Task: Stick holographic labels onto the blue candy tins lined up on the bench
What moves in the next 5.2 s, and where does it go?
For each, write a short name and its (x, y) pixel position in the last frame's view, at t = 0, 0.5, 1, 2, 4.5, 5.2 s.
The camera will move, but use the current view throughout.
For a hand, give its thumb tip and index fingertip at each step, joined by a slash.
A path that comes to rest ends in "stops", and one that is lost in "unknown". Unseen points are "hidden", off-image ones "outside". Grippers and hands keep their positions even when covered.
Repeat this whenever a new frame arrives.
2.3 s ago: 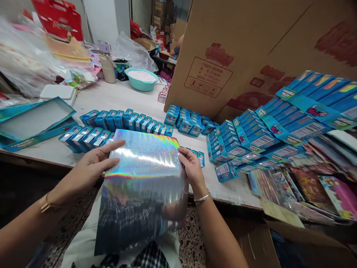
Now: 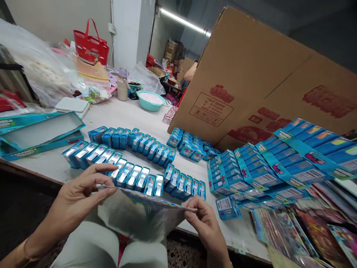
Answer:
holographic label sheet: (142, 208) (129, 213) (136, 214) (126, 204) hidden (47, 164)
holographic label strip: hidden hidden hidden hidden (109, 133) (96, 127)
left hand: (117, 186)/(112, 189) (127, 187)/(124, 192) (141, 176)/(146, 177) (133, 161)/(139, 159) unknown
right hand: (184, 208)/(185, 212) (146, 201)/(149, 187) (144, 182)/(140, 176) (137, 172)/(132, 168) (111, 123)/(115, 129) (95, 118)/(100, 121)

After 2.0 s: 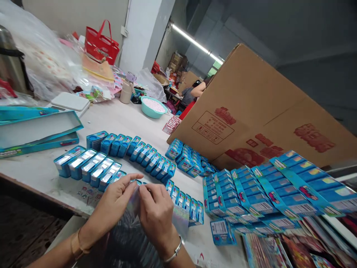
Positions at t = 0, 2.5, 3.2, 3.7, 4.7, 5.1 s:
holographic label sheet: (129, 234) hidden (35, 174) (33, 177) (39, 175) (36, 182)
holographic label strip: hidden (112, 141) (97, 131) (100, 136) (104, 134) (104, 134)
right hand: (143, 194)/(137, 189) (117, 132)/(119, 138) (99, 123)/(103, 127) (105, 129)/(105, 131) (63, 139)/(76, 129) (84, 146)/(80, 141)

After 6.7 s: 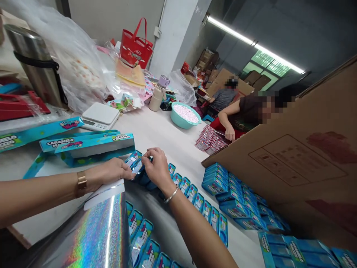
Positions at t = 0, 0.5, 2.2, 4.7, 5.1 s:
holographic label sheet: (89, 231) (76, 231) hidden outside hidden
holographic label strip: hidden hidden (84, 198) (142, 163) (144, 164)

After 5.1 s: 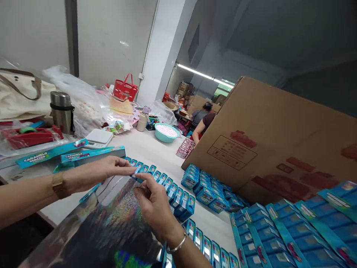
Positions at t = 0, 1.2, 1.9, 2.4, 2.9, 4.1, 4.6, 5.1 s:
holographic label sheet: (100, 227) (114, 223) (121, 216) (124, 213) (122, 216) (132, 249) (130, 233) (116, 208)
holographic label strip: hidden (136, 198) (142, 175) (142, 175) (142, 172) stops
holographic label strip: hidden hidden hidden hidden hidden (152, 201) (156, 183) (153, 176)
left hand: (138, 171)/(129, 176) (143, 186)/(130, 191) unknown
right hand: (135, 190)/(131, 178) (142, 194)/(137, 198) (145, 167)/(145, 169) (144, 169)/(144, 170) (147, 167)/(144, 163) (157, 202)/(152, 204) (162, 171)/(162, 176) (153, 168)/(153, 170)

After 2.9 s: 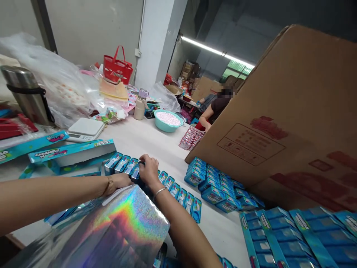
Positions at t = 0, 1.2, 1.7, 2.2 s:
holographic label sheet: (109, 231) outside (113, 263) (92, 230)
holographic label strip: hidden (137, 234) (146, 198) (148, 178)
left hand: (142, 172)/(138, 176) (137, 221)/(125, 228) (125, 207)/(135, 194) (150, 182)/(136, 191)
right hand: (141, 165)/(138, 160) (144, 236)/(136, 239) (156, 179)/(155, 187) (149, 167)/(148, 169)

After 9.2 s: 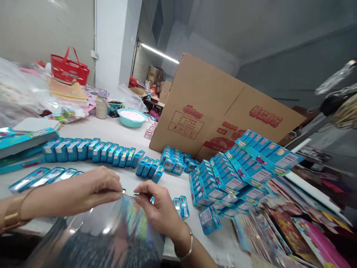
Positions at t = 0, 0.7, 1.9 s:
holographic label sheet: (103, 234) (117, 228) (111, 189)
holographic label strip: hidden (135, 195) (143, 160)
right hand: (137, 198)/(133, 196) (139, 202)/(135, 188) (145, 159)/(146, 160)

